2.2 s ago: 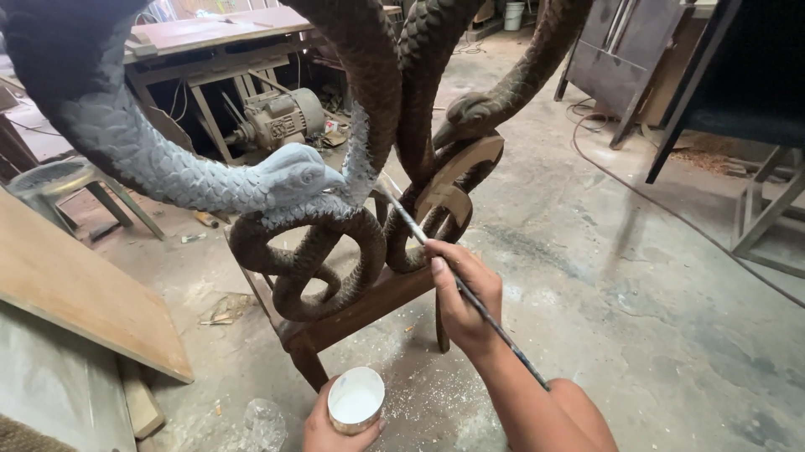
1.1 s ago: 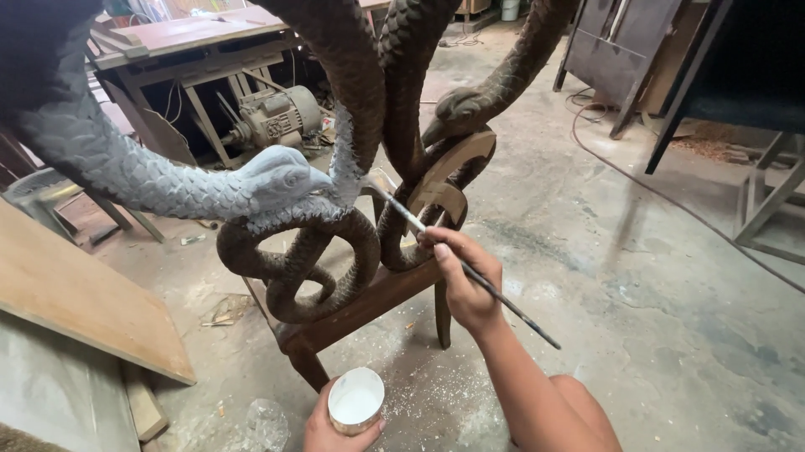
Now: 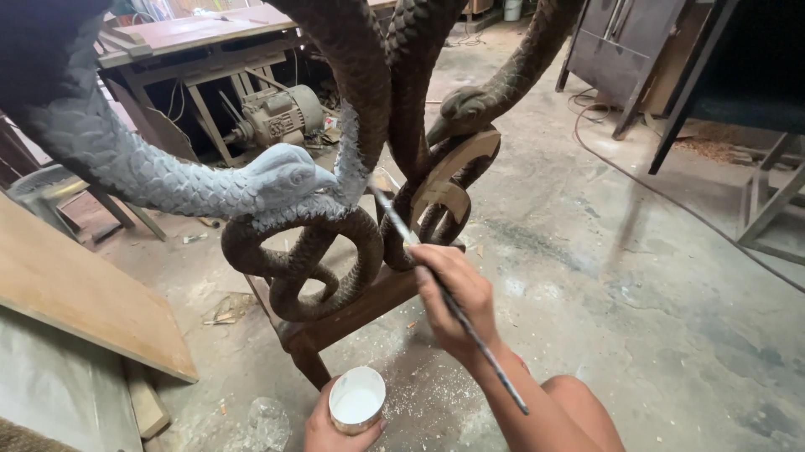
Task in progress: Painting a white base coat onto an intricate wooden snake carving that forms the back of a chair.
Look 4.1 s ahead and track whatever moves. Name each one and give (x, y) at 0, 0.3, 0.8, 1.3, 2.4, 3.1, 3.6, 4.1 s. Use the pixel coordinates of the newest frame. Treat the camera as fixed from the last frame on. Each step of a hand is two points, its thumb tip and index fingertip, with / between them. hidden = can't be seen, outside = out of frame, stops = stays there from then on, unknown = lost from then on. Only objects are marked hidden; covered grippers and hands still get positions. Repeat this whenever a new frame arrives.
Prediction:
long thin paintbrush: (448, 296) (454, 285) (437, 288) (439, 295) (425, 305) (418, 312) (443, 295) (465, 264)
right hand: (416, 272)/(409, 248) (425, 266)/(416, 243) (408, 271)/(398, 248) (407, 267)/(401, 242) (401, 277)/(395, 251) (395, 280)/(384, 254) (412, 266)/(403, 240) (443, 253)/(433, 231)

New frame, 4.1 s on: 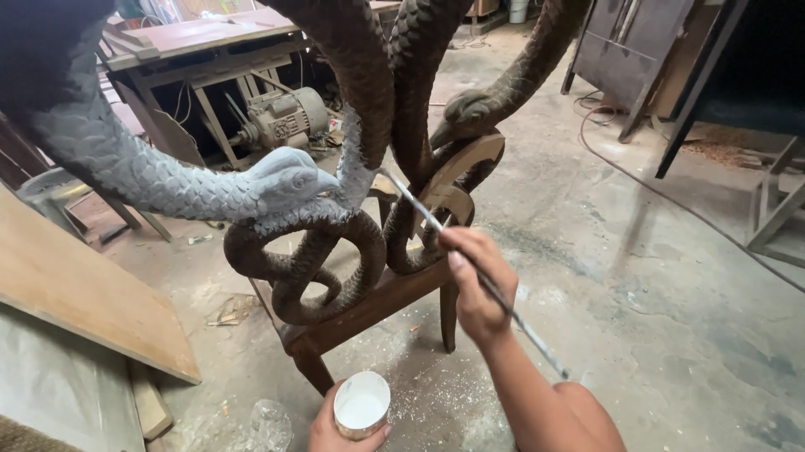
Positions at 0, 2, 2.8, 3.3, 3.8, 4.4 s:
long thin paintbrush: (472, 270) (458, 287) (459, 273) (438, 283) (453, 286) (414, 305)
right hand: (450, 258)/(439, 236) (435, 279)/(421, 260) (442, 263)/(432, 245) (427, 276)/(414, 258) (434, 272)/(422, 255) (396, 304)/(384, 278)

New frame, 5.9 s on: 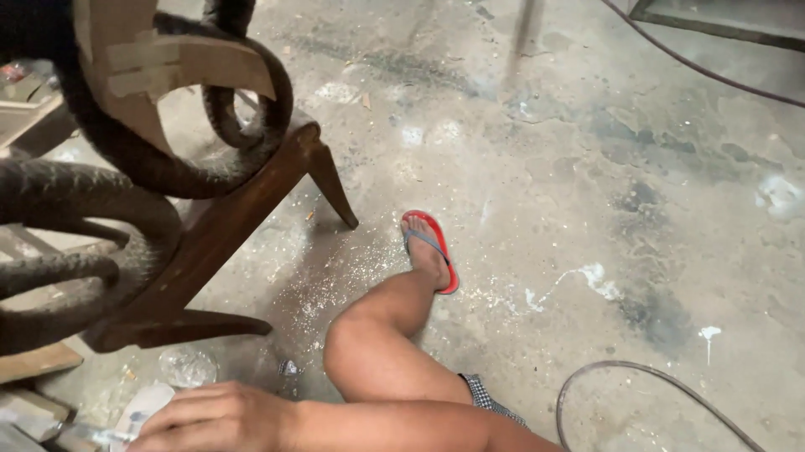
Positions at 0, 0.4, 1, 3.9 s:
long thin paintbrush: (119, 438) (273, 424) (307, 344) (365, 341)
paper cup of white paint: (145, 414) (128, 436) (226, 386) (360, 334)
left hand: (249, 394)/(206, 374) (196, 442)/(144, 427) (218, 447)/(142, 415) outside
right hand: outside/(143, 451) (202, 423)/(181, 403) (273, 353)/(246, 373) (365, 314)/(305, 323)

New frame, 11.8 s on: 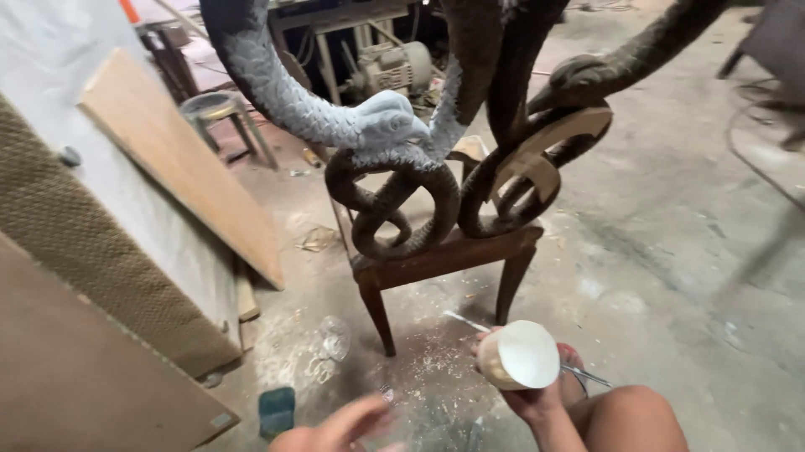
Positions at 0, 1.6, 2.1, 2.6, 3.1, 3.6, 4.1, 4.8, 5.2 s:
long thin paintbrush: (526, 349) (560, 338) (645, 273) (464, 320) (517, 291) (518, 305) (543, 310) (535, 326) (516, 322)
paper cup of white paint: (519, 357) hidden (427, 331) (419, 348) (410, 349) (411, 348) (414, 349) (408, 354) (416, 359)
right hand: (554, 337)/(495, 329) (565, 318)/(532, 320) (569, 272)/(562, 278) (433, 334)/(435, 336) (484, 295)/(480, 307) (485, 312)/(478, 316) (514, 319)/(504, 321) (514, 335)/(503, 331) (501, 322)/(493, 325)

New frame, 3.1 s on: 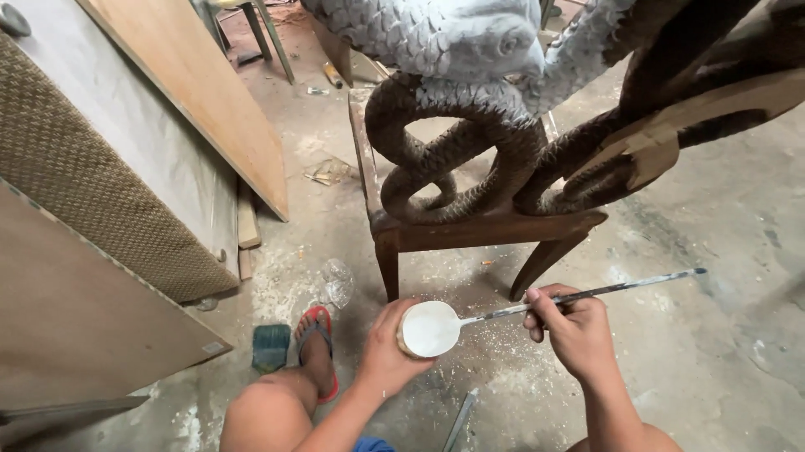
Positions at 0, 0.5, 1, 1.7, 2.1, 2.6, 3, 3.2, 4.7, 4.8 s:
long thin paintbrush: (576, 296) (572, 312) (600, 323) (579, 334) (559, 325) (565, 319) (565, 307) (608, 278) (611, 299) (619, 316)
paper cup of white paint: (428, 330) (430, 330) (433, 333) (425, 337) (434, 344) (417, 338) (402, 326) (391, 318) (406, 255) (407, 255)
wooden chair with carved snake back: (541, 136) (541, 136) (541, 136) (541, 136) (541, 136) (541, 136) (541, 136) (541, 136) (518, 171) (527, 161)
left hand: (432, 360)/(419, 303) (436, 360)/(420, 302) (436, 367)/(425, 306) (429, 369)/(416, 312) (434, 377)/(426, 315) (421, 367)/(411, 311) (416, 356)/(394, 302) (412, 349)/(385, 294) (424, 284)/(404, 240) (420, 283)/(406, 238)
right hand: (533, 293)/(525, 304) (530, 312)/(519, 314) (560, 325)/(548, 324) (551, 338)/(540, 331) (540, 321)/(529, 323) (549, 311)/(543, 316) (564, 291)/(547, 298) (591, 268)/(577, 264) (614, 265)/(604, 272) (644, 273)/(629, 269)

